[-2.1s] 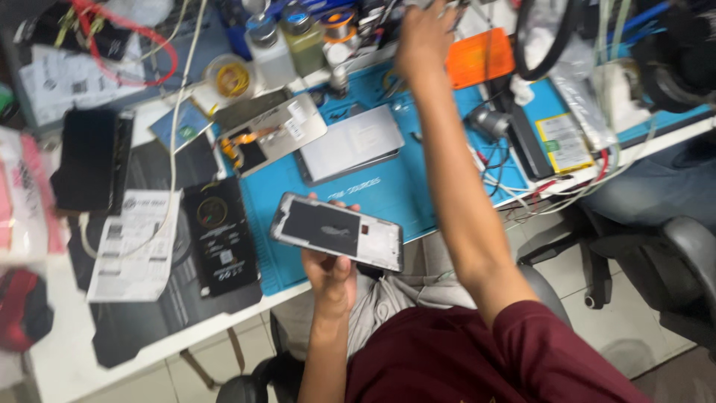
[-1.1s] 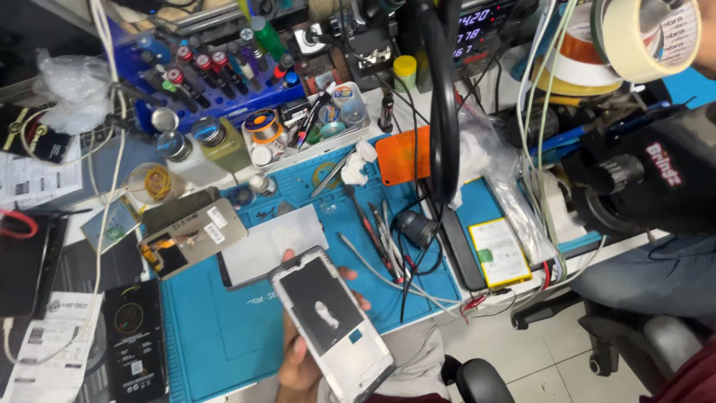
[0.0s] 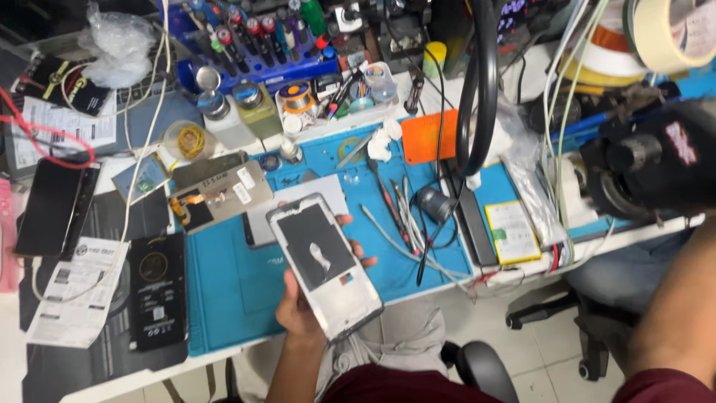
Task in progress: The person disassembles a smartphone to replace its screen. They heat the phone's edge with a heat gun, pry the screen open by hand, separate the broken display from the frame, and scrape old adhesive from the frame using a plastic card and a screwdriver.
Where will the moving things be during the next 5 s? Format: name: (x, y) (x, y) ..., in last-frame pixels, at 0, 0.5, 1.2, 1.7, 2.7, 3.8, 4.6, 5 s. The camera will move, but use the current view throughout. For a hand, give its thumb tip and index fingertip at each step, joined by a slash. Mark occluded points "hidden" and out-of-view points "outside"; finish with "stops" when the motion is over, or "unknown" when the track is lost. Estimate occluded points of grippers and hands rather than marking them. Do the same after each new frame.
smartphone frame without screen: (324, 265) (298, 288) (147, 294) (154, 311) (148, 316) (174, 311) (174, 285) (184, 261)
blue rotary glue remover tool: hidden (638, 354) (330, 354) (335, 343) (346, 336) (349, 314) (374, 295) (381, 292)
left hand: (281, 273)/(321, 212) (242, 283)/(308, 238) (121, 366)/(136, 251) (136, 379)/(153, 267) (125, 386)/(137, 274) (142, 375)/(169, 272) (123, 343)/(171, 254) (130, 306)/(193, 234)
right hand: (619, 57)/(658, 41) (653, 320)/(709, 310) (331, 377)/(329, 315) (337, 362)/(335, 300) (344, 352)/(342, 294) (347, 332)/(344, 274) (375, 318)/(351, 270) (384, 316)/(353, 268)

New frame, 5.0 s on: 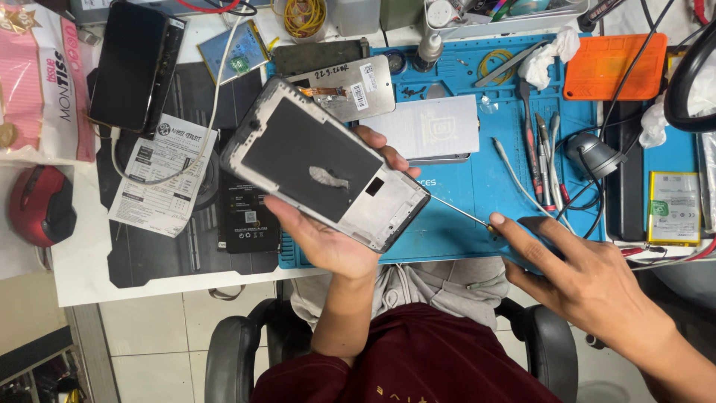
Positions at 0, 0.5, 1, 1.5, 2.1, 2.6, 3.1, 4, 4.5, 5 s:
smartphone frame without screen: (324, 166) (332, 157) (324, 158) (335, 158) (340, 162) (334, 174) (337, 179) (338, 185) (357, 192) (356, 192)
blue rotary glue remover tool: (517, 244) (517, 245) (511, 244) (507, 240) (503, 244) (500, 253) (489, 248) (494, 245) (512, 258) (507, 265)
left hand: (259, 205)/(340, 134) (268, 183)/(347, 123) (260, 185)/(331, 120) (274, 178)/(352, 123) (280, 179)/(353, 129) (273, 207)/(332, 134) (276, 212)/(335, 141) (274, 210)/(341, 146) (424, 214)/(371, 138) (423, 215)/(353, 130)
right hand: (507, 268)/(494, 212) (508, 275)/(494, 215) (503, 275)/(489, 215) (500, 270)/(486, 212) (498, 270)/(483, 213) (489, 273)/(483, 217) (478, 268)/(474, 211) (479, 262)/(480, 210) (492, 270)/(515, 218) (487, 279)/(504, 227)

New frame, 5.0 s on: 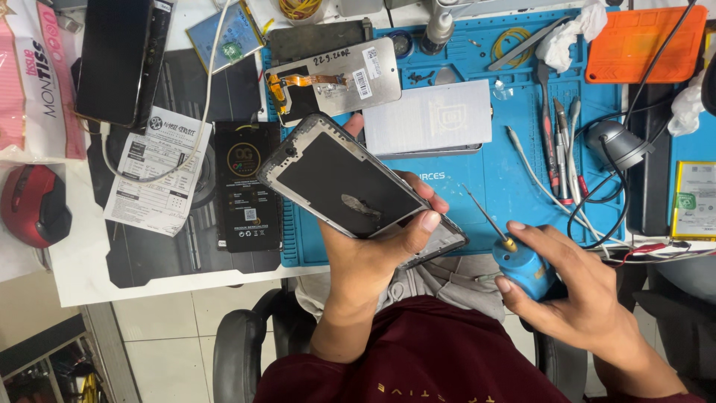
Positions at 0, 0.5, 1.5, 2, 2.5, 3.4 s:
blue rotary glue remover tool: (521, 264) (523, 278) (514, 269) (511, 261) stops
left hand: (434, 216)/(357, 123) (427, 209)/(336, 120) (403, 208)/(393, 179) (391, 216)/(397, 172) (385, 223)/(393, 173) (386, 226)/(388, 175)
right hand: (500, 278)/(519, 225) (506, 293)/(512, 241) (502, 290)/(500, 235) (502, 282)/(496, 226) stops

